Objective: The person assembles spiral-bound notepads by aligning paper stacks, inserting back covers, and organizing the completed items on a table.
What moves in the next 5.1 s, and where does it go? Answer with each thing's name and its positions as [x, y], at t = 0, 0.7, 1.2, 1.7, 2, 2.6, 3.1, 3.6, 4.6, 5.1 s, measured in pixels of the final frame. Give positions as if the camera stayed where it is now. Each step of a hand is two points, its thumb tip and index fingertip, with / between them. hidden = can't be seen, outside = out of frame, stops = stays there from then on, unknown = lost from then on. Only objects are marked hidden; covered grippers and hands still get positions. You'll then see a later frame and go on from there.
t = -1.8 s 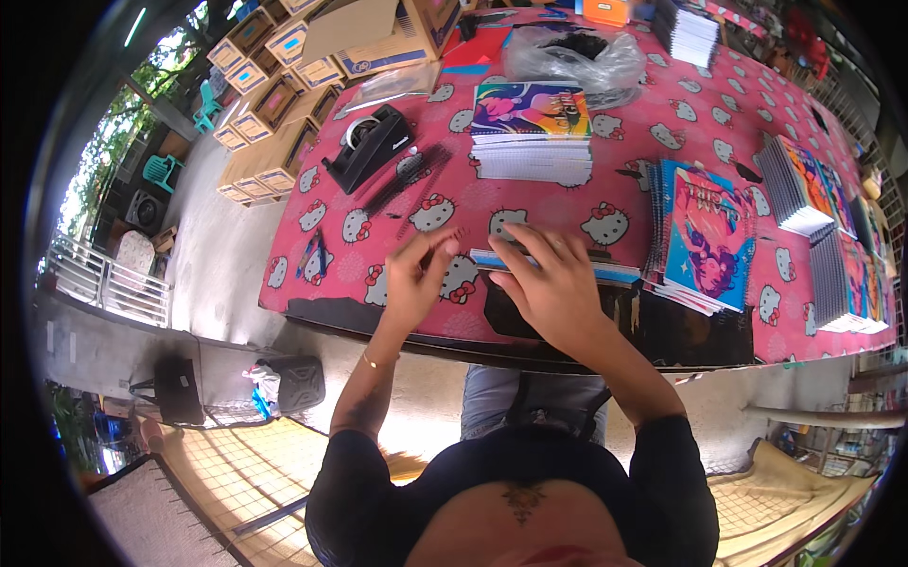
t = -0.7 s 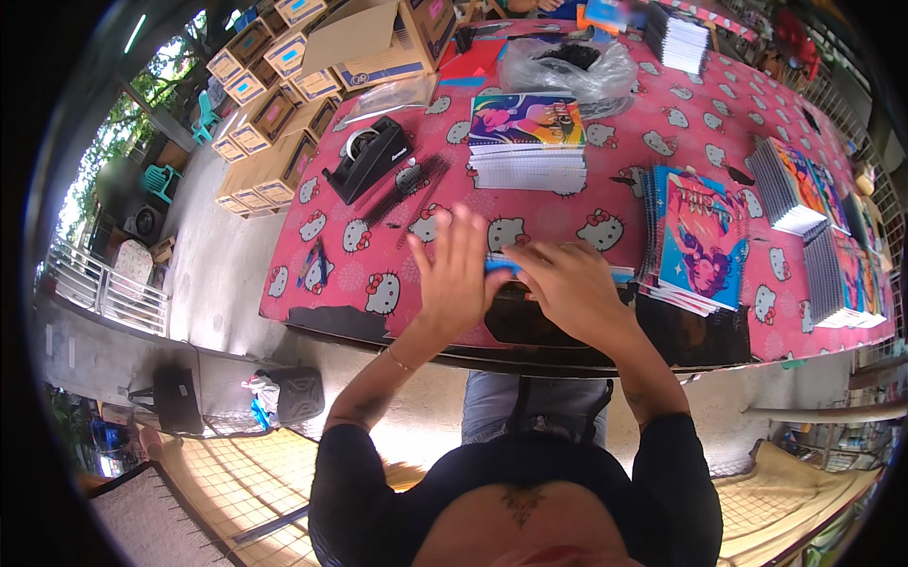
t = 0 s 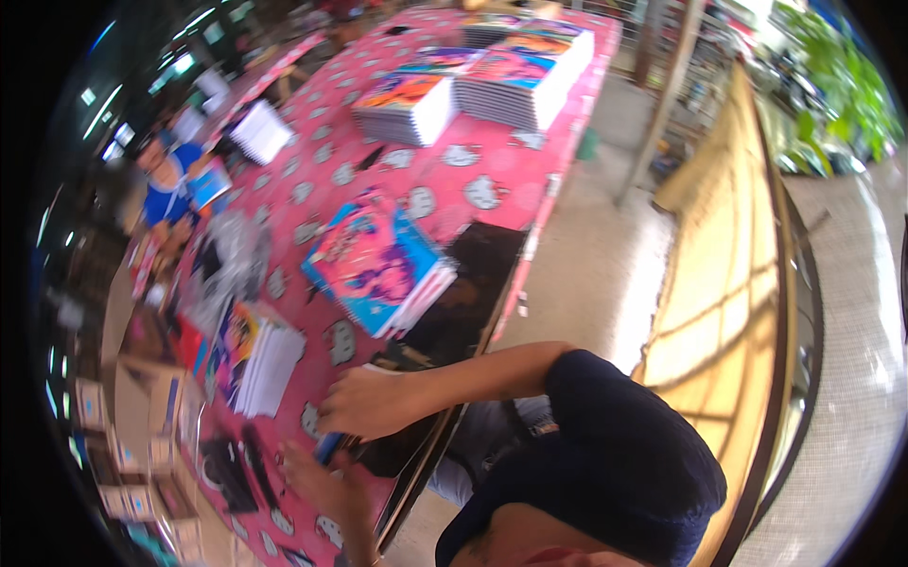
blue and pink spiral notebook: [335, 439] [338, 422] [332, 444] [330, 440] [334, 435] [333, 444] [329, 442] [339, 439] [346, 419] [347, 422]
black spiral coil: hidden hidden [308, 493] [317, 484] [321, 478] hidden hidden hidden hidden hidden
left hand: [344, 456]/[298, 442] [327, 447]/[321, 441] [328, 458]/[317, 456] [361, 444]/[300, 440] [346, 442]/[306, 436] [328, 456]/[287, 448] [348, 453]/[302, 449] [387, 460]/[329, 455] [319, 456]/[311, 456] [326, 452]/[314, 448]
right hand: [366, 442]/[334, 428] [351, 418]/[330, 418] [346, 422]/[330, 426] [343, 421]/[323, 425] [347, 421]/[330, 422] [363, 437]/[336, 429] [345, 435]/[330, 431] [365, 440]/[328, 432] [355, 430]/[337, 419] [351, 430]/[338, 422]

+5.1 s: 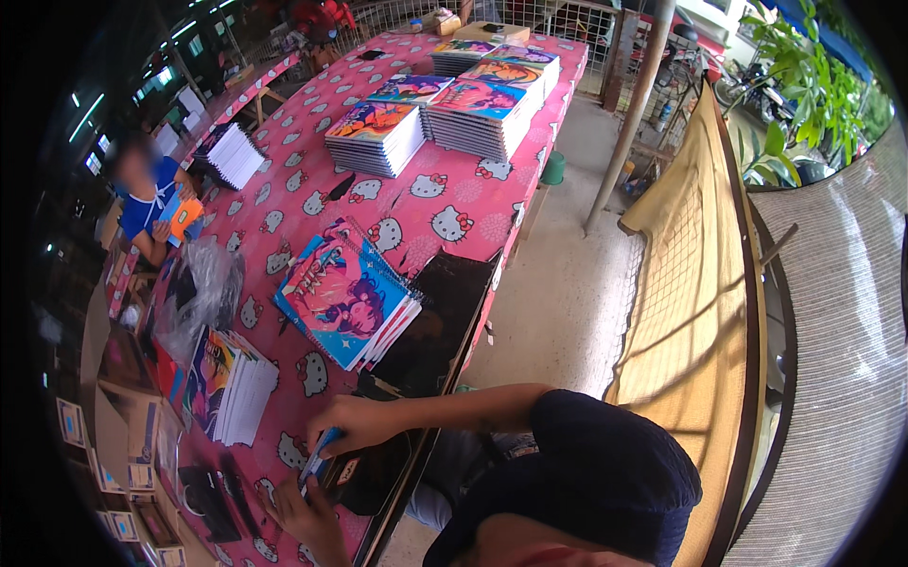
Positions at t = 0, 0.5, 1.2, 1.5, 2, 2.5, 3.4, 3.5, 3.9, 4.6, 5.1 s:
left hand: [306, 480]/[293, 476] [310, 479]/[293, 473] [310, 479]/[294, 475] [310, 479]/[294, 475] [311, 480]/[294, 476] [312, 480]/[294, 475] [452, 423]/[443, 382] [450, 419]/[449, 378] [448, 425]/[434, 383] [600, 275]/[601, 263] [678, 74]/[667, 40]
right hand: [328, 459]/[315, 451] [330, 459]/[317, 451] [330, 457]/[316, 450] [329, 459]/[316, 451] [328, 459]/[316, 451] [330, 458]/[318, 451] [752, 137]/[789, 140] [791, 205]/[808, 219] [773, 209]/[764, 225] [784, 229]/[779, 246] [771, 98]/[767, 98]

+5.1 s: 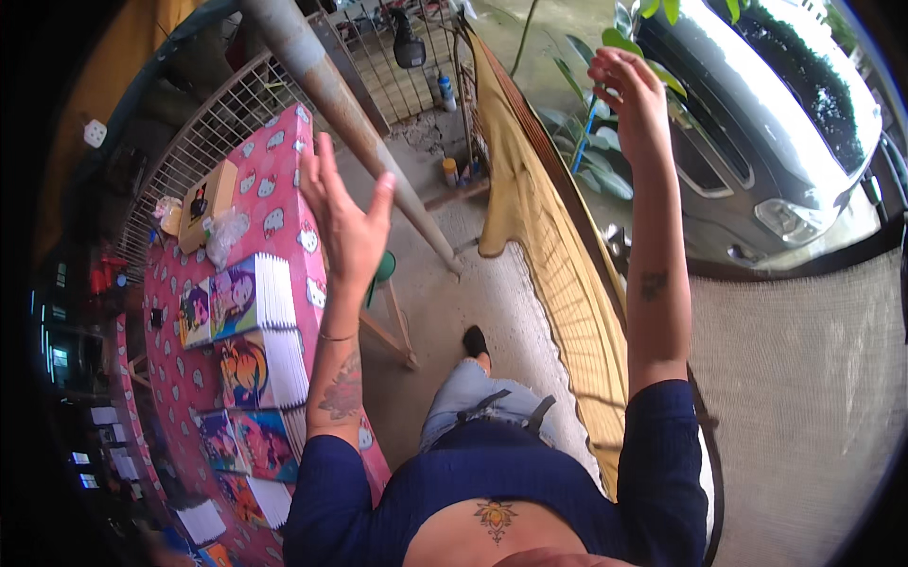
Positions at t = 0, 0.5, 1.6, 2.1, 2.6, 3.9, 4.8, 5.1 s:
thin leafy plant stem: [528, 28] outside [538, 6] [538, 6] hidden hidden hidden hidden
left hand: [390, 176]/[321, 137] [310, 112]/[247, 115] [342, 126]/[275, 135] [318, 244]/[282, 241] [303, 499]/[289, 452] outside outside outside
right hand: [612, 55]/[598, 53] outside outside [384, 103]/[366, 71] [383, 497]/[345, 511] outside [436, 564]/[421, 565] outside

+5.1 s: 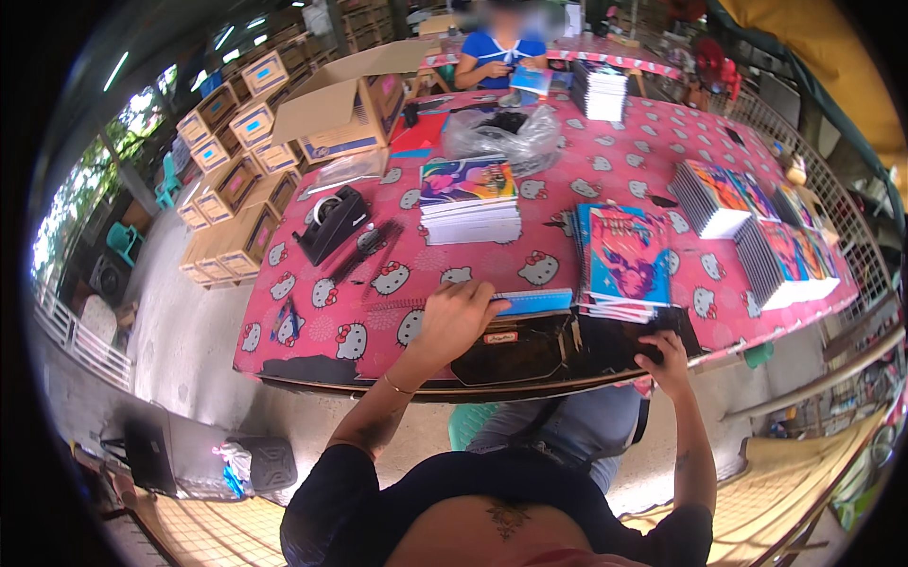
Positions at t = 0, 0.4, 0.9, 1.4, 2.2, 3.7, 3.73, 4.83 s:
blue and pink spiral notebook: [519, 302] [528, 300] [532, 303] [513, 294] [489, 286] [490, 282] [487, 281] [574, 163]
black spiral coil: [418, 303] [425, 305] [446, 310] [452, 292] hidden hidden hidden hidden
left hand: [506, 306]/[484, 301] [509, 305]/[489, 298] [499, 309]/[490, 302] [483, 295]/[480, 272] [498, 332]/[487, 284] [520, 298]/[522, 281] [521, 297]/[523, 282] [523, 218]/[534, 200]
right hand: [637, 360]/[645, 341] [637, 358]/[647, 339] [534, 316]/[538, 282] [517, 307]/[526, 284] [507, 297]/[510, 284] [543, 309]/[542, 292] [543, 308]/[542, 291] [662, 268]/[674, 245]

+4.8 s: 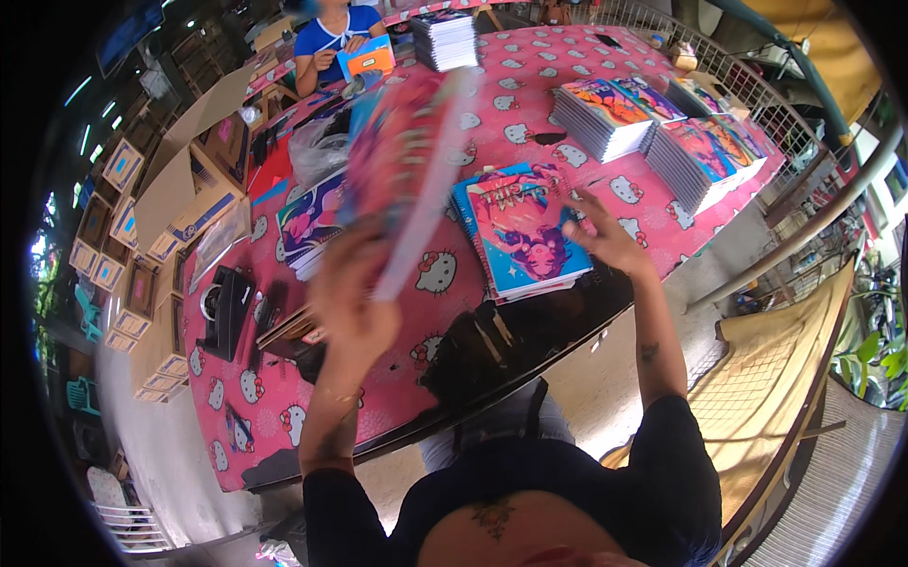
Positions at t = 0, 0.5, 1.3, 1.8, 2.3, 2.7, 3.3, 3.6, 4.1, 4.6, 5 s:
blue and pink spiral notebook: [404, 177] [512, 240] hidden hidden hidden hidden hidden hidden hidden hidden hidden
stack of blue and pink spiral notebooks: [524, 231] [508, 244] [548, 269] [574, 282] [582, 284] [615, 286] [592, 286] [592, 287] [572, 233] [537, 218] [532, 211]
left hand: [374, 264]/[375, 244] [458, 206]/[479, 206] [469, 200]/[503, 204] [494, 198]/[525, 206] [499, 182]/[545, 196] [650, 367]/[671, 290] [547, 166]/[573, 140] [467, 204]/[511, 213] [499, 208]/[513, 204] [495, 207]/[502, 204] [510, 203]/[494, 199]
right hand: [565, 225]/[570, 190] [542, 202]/[530, 213] [559, 357]/[636, 300] [561, 359]/[658, 305] [550, 358]/[650, 309] [552, 355]/[648, 308] [552, 354]/[647, 311] [553, 355]/[650, 315] [585, 191]/[561, 186] [547, 168]/[530, 190] [543, 174]/[533, 182]

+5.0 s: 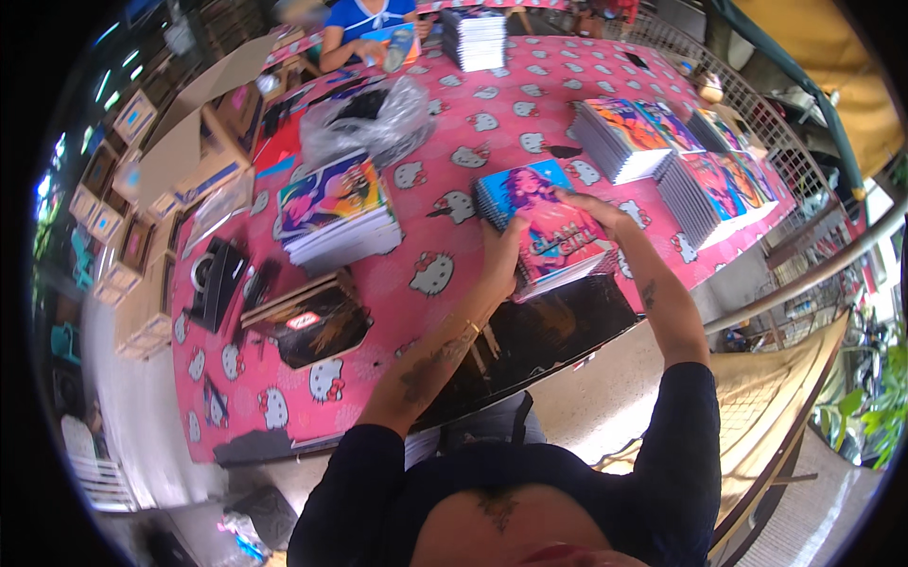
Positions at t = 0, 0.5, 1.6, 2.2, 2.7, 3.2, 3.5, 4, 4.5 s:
black notebook holder: [309, 320] [331, 324] [375, 377] stops
unbound punched notepad: hidden hidden [445, 274] [402, 312] [404, 313] [388, 312] [396, 312] [401, 312] [391, 310]
colorful cover sheet with white back: hidden [311, 207] hidden hidden hidden [253, 190] [322, 206] [316, 214] [316, 214]
left hand: [525, 216]/[510, 209] [308, 316]/[294, 303] [402, 278]/[410, 248] [405, 334]/[381, 291] [411, 344]/[415, 319] [222, 238]/[217, 232] [338, 221]/[332, 207] [378, 338]/[340, 304] [274, 280]/[261, 265]
right hand: [562, 192]/[551, 197] [441, 302]/[427, 245] [465, 294]/[468, 271] [447, 322]/[432, 292] [455, 314]/[448, 307] [465, 312]/[449, 299] [458, 312]/[448, 291] [441, 324]/[456, 281] [440, 314]/[459, 267]

